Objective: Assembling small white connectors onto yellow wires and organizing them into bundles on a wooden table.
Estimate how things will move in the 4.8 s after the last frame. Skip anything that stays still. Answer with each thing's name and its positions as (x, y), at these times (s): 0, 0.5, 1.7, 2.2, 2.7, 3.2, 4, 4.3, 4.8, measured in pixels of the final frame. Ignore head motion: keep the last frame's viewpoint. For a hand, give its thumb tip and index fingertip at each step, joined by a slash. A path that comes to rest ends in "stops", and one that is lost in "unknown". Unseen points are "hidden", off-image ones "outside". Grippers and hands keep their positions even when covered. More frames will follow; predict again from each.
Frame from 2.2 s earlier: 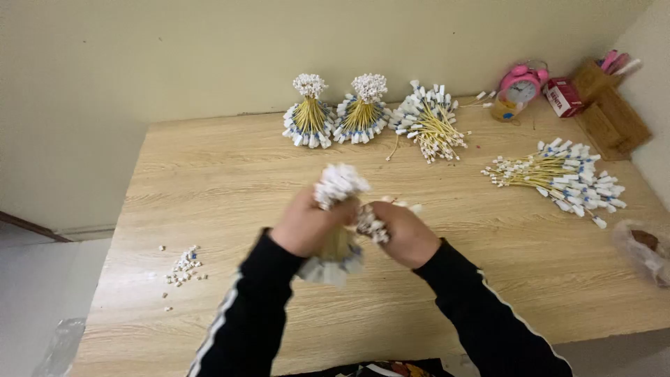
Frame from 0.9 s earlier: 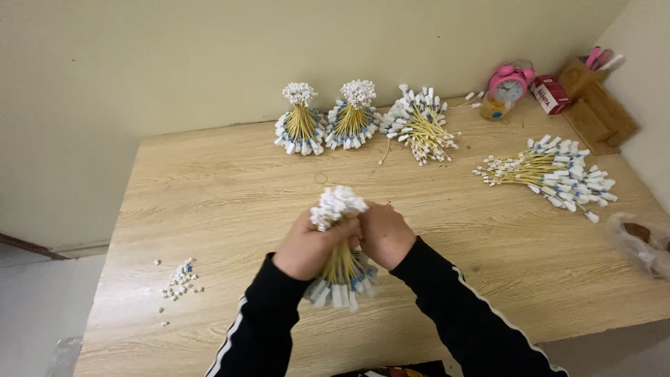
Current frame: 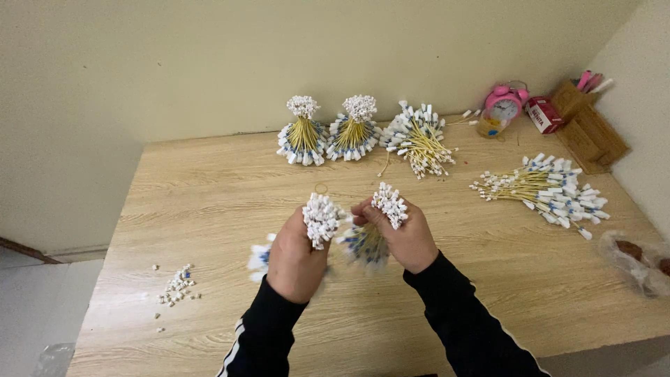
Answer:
large bundle of yellow wires with white connectors: (304, 241) (329, 245) (343, 263) (328, 250) (331, 262) (312, 270) (244, 240) (257, 234) (251, 230)
thin rubber band: (321, 188) (321, 188) (321, 188) (321, 188) (321, 188) (321, 188) (327, 185) (317, 169) (355, 157)
left hand: (325, 226)/(323, 214) (344, 234)/(348, 209) (354, 244)/(346, 230) (338, 230)/(334, 226) (353, 262)/(337, 222) (312, 248)/(319, 231) (219, 222)/(228, 217) (230, 210)/(241, 207) (230, 206)/(244, 208)
right hand: (360, 212)/(358, 210) (355, 212)/(339, 204) (322, 226)/(317, 200) (351, 224)/(360, 172) (330, 276)/(320, 246) (311, 287)/(308, 254) (323, 183)/(329, 186) (314, 169)/(318, 159) (352, 156)/(353, 148)

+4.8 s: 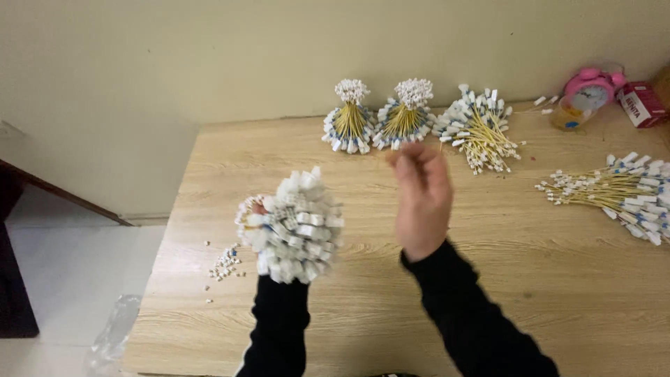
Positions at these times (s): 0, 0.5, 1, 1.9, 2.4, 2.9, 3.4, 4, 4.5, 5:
large bundle of yellow wires with white connectors: (290, 223) (318, 232) (336, 248) (335, 243) (315, 233) (337, 233) (336, 241) (326, 235) (317, 235) (341, 241)
thin rubber band: (403, 156) (373, 197) (364, 187) hidden hidden (324, 242) (353, 241) (387, 240) hidden hidden
left hand: (271, 198)/(285, 200) (286, 204)/(304, 216) (352, 231)/(354, 228) (340, 221)/(337, 217) (348, 228)/(347, 225) (347, 215)/(346, 213) (348, 221)/(346, 206) (351, 232)/(355, 226) (367, 255)/(351, 227) (366, 243)/(359, 211)
right hand: (400, 156)/(402, 147) (364, 180)/(364, 172) (362, 191)/(371, 167) (378, 248)/(373, 246) (365, 247)/(340, 216) (356, 280)/(338, 282) (404, 251)/(383, 253) (376, 215)/(347, 195) (346, 253)/(349, 212) (359, 234)/(361, 224)

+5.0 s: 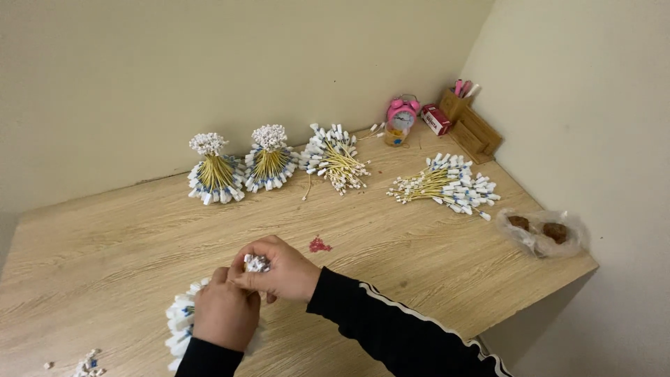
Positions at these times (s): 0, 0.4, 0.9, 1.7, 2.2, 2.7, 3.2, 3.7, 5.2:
large bundle of yellow wires with white connectors: (225, 295) (249, 286) (249, 292) (233, 311) (139, 224) (150, 185) stops
loose bunch of yellow wires with white connectors: (335, 158) (335, 158) (335, 158) (335, 158) (335, 158) (328, 153) (326, 158) (316, 167) (252, 270)
left hand: (256, 288)/(241, 258) (275, 311)/(255, 258) (244, 329)/(235, 292) (244, 268)/(244, 253) (149, 205)/(134, 201) (148, 193)/(117, 198) (313, 194)/(305, 189) (327, 176)/(318, 176) (261, 305)/(219, 269)
right hand: (235, 282)/(237, 271) (258, 271)/(255, 259) (256, 257)/(250, 244) (190, 284)/(182, 264) (329, 181)/(346, 154) (320, 178)/(349, 147) (321, 179)/(340, 158) (309, 179)/(326, 161) (313, 259)/(307, 246)

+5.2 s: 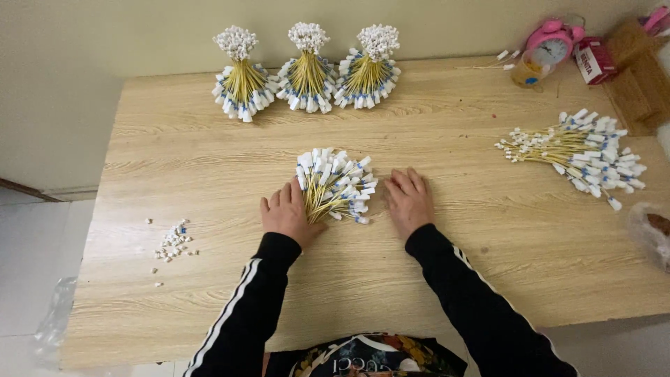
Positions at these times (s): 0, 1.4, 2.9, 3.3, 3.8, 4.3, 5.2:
loose bunch of yellow wires with white connectors: (329, 191) (335, 188) (316, 201) stops
handful of yellow wires with white connectors: hidden hidden (470, 186) (437, 209) (408, 205) (371, 199) (230, 198)
left hand: (330, 226)/(296, 180) (308, 233)/(277, 191) (346, 220)/(341, 183) (353, 219)/(350, 190) (411, 202)/(419, 150) (362, 172)/(380, 142) (233, 176)/(233, 169)
right hand: (388, 195)/(385, 180) (344, 185)/(344, 181) (456, 175)/(458, 164) (429, 199)/(424, 203) (361, 204)/(365, 192) (357, 187)/(349, 182) (335, 201)/(342, 168)

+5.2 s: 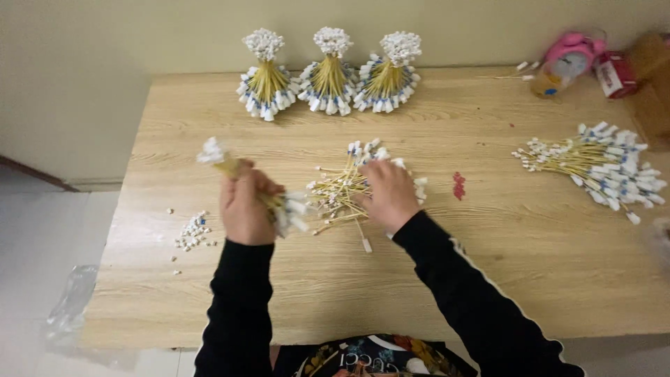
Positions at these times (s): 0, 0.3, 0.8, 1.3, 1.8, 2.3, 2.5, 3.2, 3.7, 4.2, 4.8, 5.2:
handful of yellow wires with white connectors: (253, 188) (249, 203) (272, 199) (328, 205) (337, 203) (324, 207) (324, 208) (326, 211) (333, 207) (357, 193) (330, 193) (360, 202)
small bunch of yellow wires with white connectors: hidden hidden (380, 158) (398, 175) (388, 184) (369, 207) (375, 198) (388, 191) (382, 214) (378, 201) (386, 187) (391, 189)
left hand: (257, 168)/(257, 161) (239, 180)/(247, 180) (268, 180)/(273, 180) (335, 183)/(337, 197) (345, 181)/(354, 185) (331, 185)/(338, 184) (332, 186)/(337, 184) (337, 189)/(340, 187) (342, 187)/(347, 189) (367, 182)/(377, 177) (342, 171)/(350, 176) (385, 213)/(374, 198)
right hand: (352, 199)/(361, 166) (356, 203)/(353, 180) (376, 161)/(385, 157) (404, 150)/(384, 155) (370, 173)/(363, 178) (357, 196)/(354, 197) (367, 183)/(362, 193) (378, 166)/(370, 177) (367, 205)/(368, 211) (366, 200)/(363, 186) (371, 186)/(373, 178) (365, 169)/(361, 154)

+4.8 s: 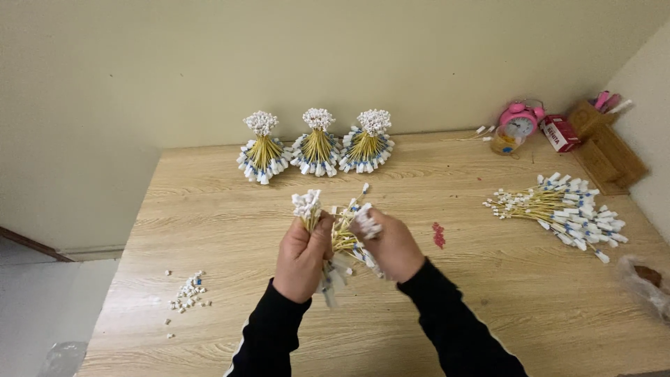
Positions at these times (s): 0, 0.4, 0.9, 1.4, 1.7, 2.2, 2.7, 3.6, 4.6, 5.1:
handful of yellow wires with white connectors: (318, 243) (346, 251) (342, 252) (343, 257) (298, 231) (307, 245) (328, 255) (321, 250) (277, 233) (254, 276)
left hand: (327, 223)/(335, 228) (369, 260)/(358, 247) (345, 231)/(359, 239) (342, 225)/(349, 240) (281, 195)/(294, 209) (291, 207)/(300, 205) (330, 224)/(336, 221) (311, 208)/(316, 216) (235, 213)/(251, 212) (216, 248)/(231, 246)
right hand: (355, 236)/(357, 230) (349, 222)/(344, 209) (360, 183)/(352, 146) (304, 205)/(288, 180) (358, 176)/(346, 160) (362, 221)/(356, 208) (323, 199)/(312, 188) (329, 195)/(317, 194) (388, 202)/(376, 185) (398, 322)/(387, 316)

